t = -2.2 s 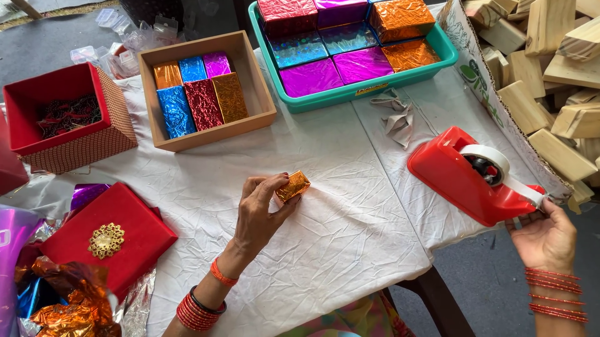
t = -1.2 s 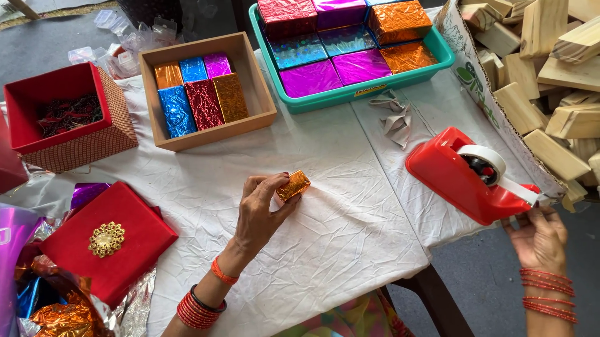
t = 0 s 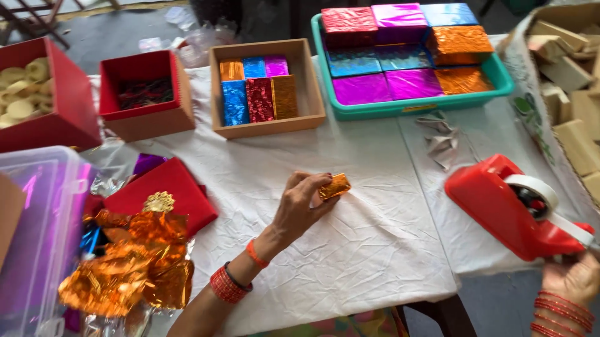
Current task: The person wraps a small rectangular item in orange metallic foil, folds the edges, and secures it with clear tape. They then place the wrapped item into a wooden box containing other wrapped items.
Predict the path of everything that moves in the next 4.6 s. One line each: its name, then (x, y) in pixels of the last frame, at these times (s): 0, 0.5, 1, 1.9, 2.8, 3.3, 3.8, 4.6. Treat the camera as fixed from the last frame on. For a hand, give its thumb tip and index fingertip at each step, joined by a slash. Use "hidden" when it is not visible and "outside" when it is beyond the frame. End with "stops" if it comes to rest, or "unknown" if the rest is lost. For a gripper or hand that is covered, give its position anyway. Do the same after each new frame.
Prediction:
right hand: (580, 245)/(580, 231) (585, 247)/(578, 230) (598, 198)/outside (511, 161)/(553, 132) unknown

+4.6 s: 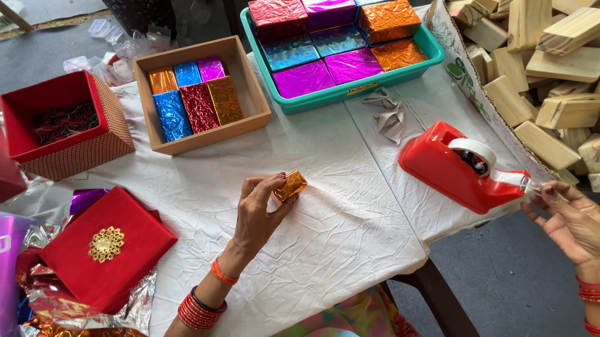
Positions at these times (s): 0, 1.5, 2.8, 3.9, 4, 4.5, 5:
right hand: (546, 194)/(545, 194) (531, 178)/(526, 175) (530, 176)/(518, 174) (531, 184)/(520, 176) (530, 185)/(520, 178) (524, 185)/(527, 182) (519, 186)/(523, 178)

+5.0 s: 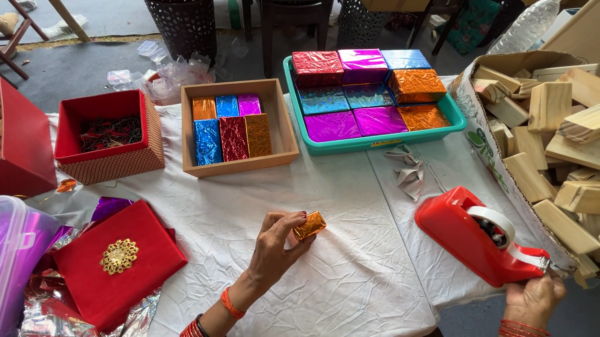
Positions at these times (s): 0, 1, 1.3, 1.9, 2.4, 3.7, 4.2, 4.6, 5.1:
piece of clear tape: hidden (457, 239) (406, 226) (355, 208) (324, 237) (326, 230) (324, 224) (327, 230) (321, 237)
left hand: (312, 239)/(305, 218) (311, 239)/(304, 218) (309, 245)/(305, 223) (305, 247)/(300, 222) (307, 249)/(300, 223) (311, 235)/(297, 216) (312, 238)/(310, 224) (312, 242)/(320, 231) (314, 240)/(298, 218)
right hand: (535, 260)/(540, 252) (490, 251)/(477, 245) (435, 227)/(420, 226) (380, 211)/(366, 211) (336, 229)/(333, 230) (337, 231)/(338, 227) (328, 232)/(335, 221) (332, 237)/(338, 223) (324, 245)/(327, 231)

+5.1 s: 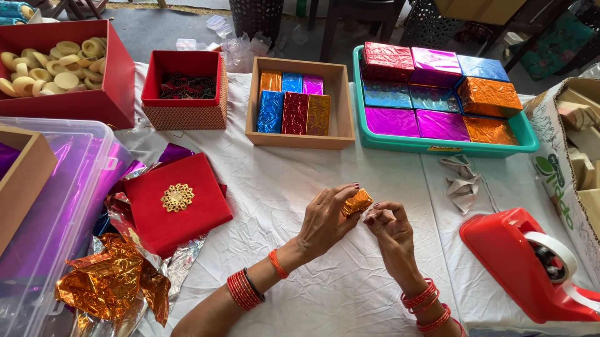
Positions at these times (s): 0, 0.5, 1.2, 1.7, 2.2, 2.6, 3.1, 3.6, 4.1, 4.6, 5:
orange foil-wrapped block: (355, 203) (356, 203) (355, 199) (357, 200) (356, 200) (356, 198) (360, 197) (355, 201) (357, 204) (359, 207) (365, 221)
left hand: (362, 215)/(355, 188) (361, 216)/(359, 190) (359, 214)/(364, 204) (356, 217)/(362, 208) (356, 219)/(364, 207) (355, 219)/(364, 204) (359, 213)/(362, 203) (359, 215)/(354, 186) (361, 217)/(357, 187) (362, 222)/(363, 193) (363, 237)/(377, 210)
right hand: (371, 223)/(376, 209) (367, 219)/(376, 206) (367, 215)/(373, 204) (368, 217)/(372, 206) (368, 212)/(372, 201) (365, 212)/(369, 201) (435, 208)/(460, 201) (362, 217)/(371, 186) (366, 219)/(368, 196) (373, 220)/(376, 192) (373, 236)/(380, 217)

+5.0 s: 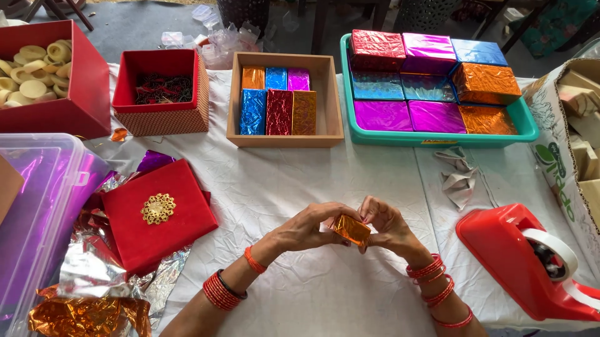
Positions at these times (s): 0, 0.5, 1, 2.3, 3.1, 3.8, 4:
orange foil-wrapped block: (351, 229) (345, 221) (336, 254) (331, 224) (331, 219) (320, 208) (320, 208)
red tape dispenser: (525, 264) (525, 264) (525, 264) (525, 264) (496, 258) (451, 225) (451, 223)
left hand: (348, 247)/(361, 219) (342, 238)/(354, 211) (323, 267)/(342, 248) (320, 243)/(319, 206) (320, 236)/(319, 193) (314, 226)/(305, 188) (315, 226)/(307, 190)
right hand: (360, 244)/(367, 224) (367, 249)/(365, 201) (351, 267)/(341, 224) (533, 234)/(554, 206) (501, 265)/(527, 210) (470, 203)/(502, 179) (465, 217)/(488, 189)

